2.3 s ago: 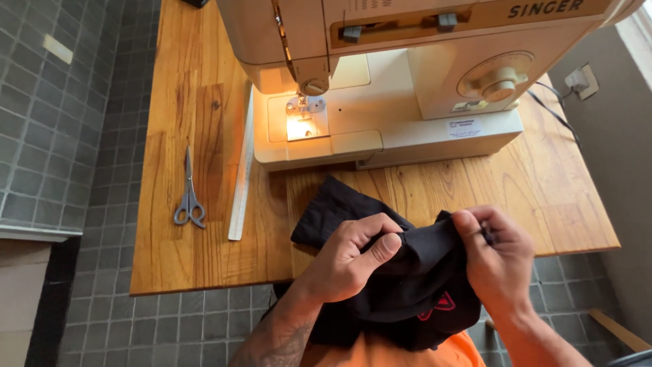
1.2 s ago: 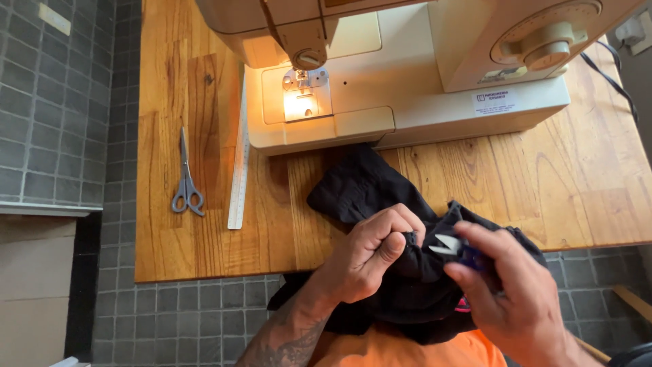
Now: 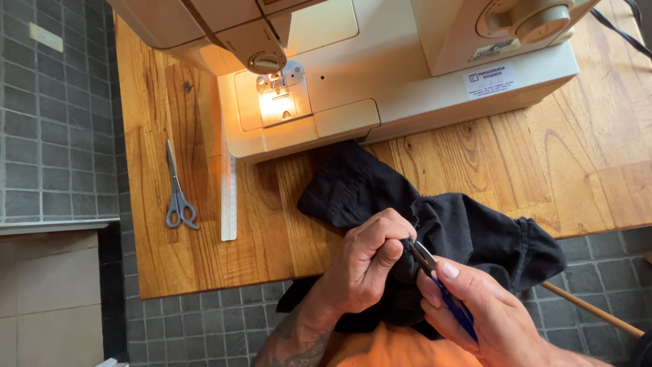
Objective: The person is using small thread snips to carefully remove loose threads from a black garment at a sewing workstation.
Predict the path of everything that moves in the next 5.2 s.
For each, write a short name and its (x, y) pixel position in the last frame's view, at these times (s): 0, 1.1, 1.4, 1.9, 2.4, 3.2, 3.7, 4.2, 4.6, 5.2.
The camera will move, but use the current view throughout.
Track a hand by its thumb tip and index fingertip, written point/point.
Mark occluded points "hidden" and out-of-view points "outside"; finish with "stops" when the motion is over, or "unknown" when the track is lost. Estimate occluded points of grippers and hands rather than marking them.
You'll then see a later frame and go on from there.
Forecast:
blue-handled thread snips: (442, 285) (437, 285) (437, 285) (438, 282) (440, 270) (436, 262) (430, 259) (433, 250) (445, 246) (448, 267)
left hand: (395, 246)/(407, 249) (390, 239)/(405, 245) (393, 239)/(405, 245) (394, 238)/(406, 244) (391, 235)/(405, 241) (397, 237)/(406, 241) (399, 233)/(407, 241) (395, 231)/(406, 236) (396, 233)/(407, 238) (399, 235)/(406, 239)
right hand: (440, 264)/(436, 309) (432, 266)/(436, 306) (434, 266)/(434, 305) (436, 262)/(435, 301) (443, 274)/(425, 287) (436, 277)/(429, 272) (434, 271)/(426, 263) (441, 262)/(424, 244) (453, 257)/(448, 231) (443, 267)/(447, 234)

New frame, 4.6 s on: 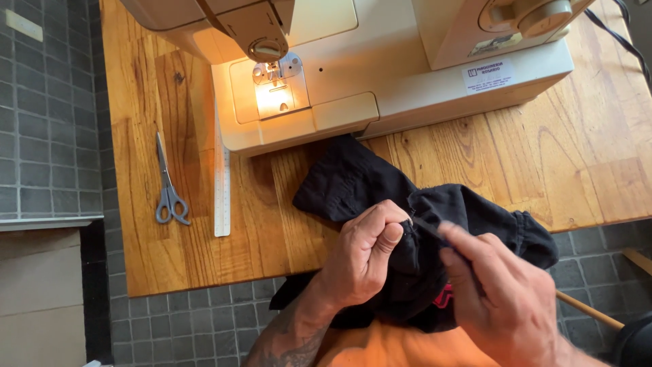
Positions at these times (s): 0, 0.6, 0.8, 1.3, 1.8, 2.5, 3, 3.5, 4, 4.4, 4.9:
black garment with red logo: (418, 243) (417, 243) (416, 242) (415, 242) (417, 245) (417, 245) (425, 251) (424, 259) (421, 255) (436, 259) (417, 256)
blue-handled thread snips: (443, 241) (447, 261) (445, 260) (439, 258) (427, 235) (426, 239) (434, 245) (445, 220) (483, 216) (472, 195) (478, 241)
left hand: (396, 227)/(406, 233) (399, 230)/(405, 234) (400, 230)/(405, 236) (399, 230)/(405, 232) (400, 227)/(407, 230) (401, 230)/(406, 235) (409, 241)/(411, 247) (401, 257)/(400, 244) (393, 245)/(394, 244) (409, 280)/(406, 283) (387, 250)/(395, 260)
right hand: (451, 252)/(446, 226) (442, 261)/(447, 229) (439, 257)/(445, 227) (434, 257)/(439, 228) (430, 253)/(437, 227) (431, 267)/(435, 229) (457, 271)/(446, 233) (426, 231)/(418, 238) (454, 229)/(469, 233) (447, 210)/(453, 212) (473, 263)/(475, 219)

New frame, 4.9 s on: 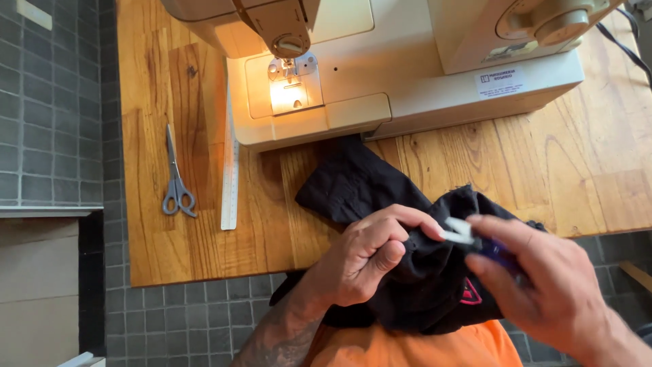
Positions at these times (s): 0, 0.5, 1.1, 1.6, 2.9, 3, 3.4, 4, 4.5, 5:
black garment with red logo: (423, 255) (415, 262) (417, 258) (410, 258) (414, 258) stops
blue-handled thread snips: (481, 244) (444, 262) (455, 257) (453, 272) (442, 263) (436, 260) (435, 263) (433, 264) (433, 262) (422, 257)
left hand: (394, 248)/(400, 258) (391, 244)/(415, 252) (390, 245)/(400, 261) (386, 248)/(391, 261) (391, 250)/(395, 262) (391, 249)/(395, 261) (393, 256)/(393, 267) (392, 253)/(392, 266) (392, 253)/(392, 265) (398, 255)/(397, 269)
right hand: (475, 265)/(478, 221) (451, 276)/(438, 235) (477, 273)/(450, 243) (444, 271)/(448, 239) (437, 271)/(439, 243) (435, 270)/(436, 242) (438, 274)/(442, 248) (442, 281)/(439, 250) (441, 279)/(439, 248) (459, 286)/(436, 245)

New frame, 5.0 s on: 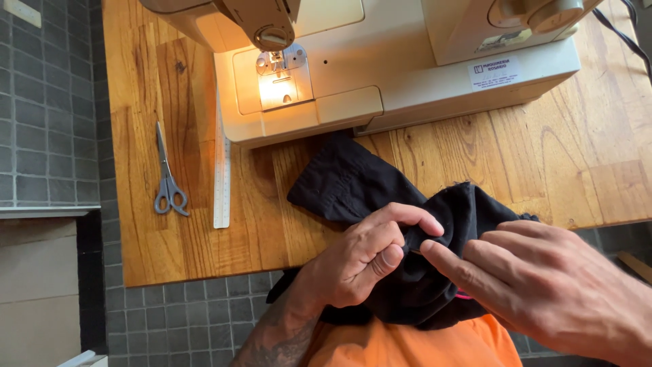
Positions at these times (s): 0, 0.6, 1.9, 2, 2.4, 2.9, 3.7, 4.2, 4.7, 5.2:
black garment with red logo: (414, 259) (413, 262) (412, 263) (416, 260) (429, 257) (436, 261) (427, 258) (424, 264) (416, 267) (424, 260)
blue-handled thread snips: (420, 253) (425, 257) (418, 256) (430, 253) (457, 202) (540, 179) (509, 207) (460, 235) (454, 248) (448, 246)
left hand: (394, 252)/(394, 266) (394, 252)/(399, 268) (396, 253)/(405, 266) (394, 254)/(398, 268) (412, 268)/(401, 263) (422, 263)/(399, 280) (398, 249)/(439, 232) (397, 255)/(393, 262) (402, 254)/(390, 264) (407, 266)/(385, 269)
right hand: (457, 282)/(434, 241) (463, 284)/(435, 242) (461, 278)/(427, 245) (479, 275)/(440, 246) (435, 222)/(437, 210) (496, 186)/(525, 184) (489, 217)/(507, 184) (469, 249)/(460, 219) (451, 256)/(457, 223) (451, 256)/(454, 233)

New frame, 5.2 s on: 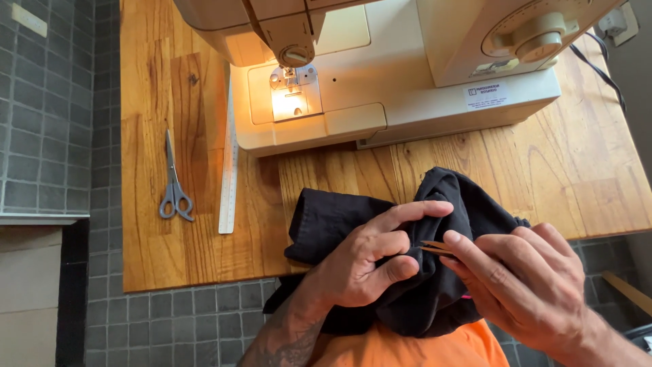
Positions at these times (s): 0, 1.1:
blue-handled thread snips: (446, 250) (433, 248)
right hand: (449, 259)/(452, 237) (481, 254)/(446, 234)

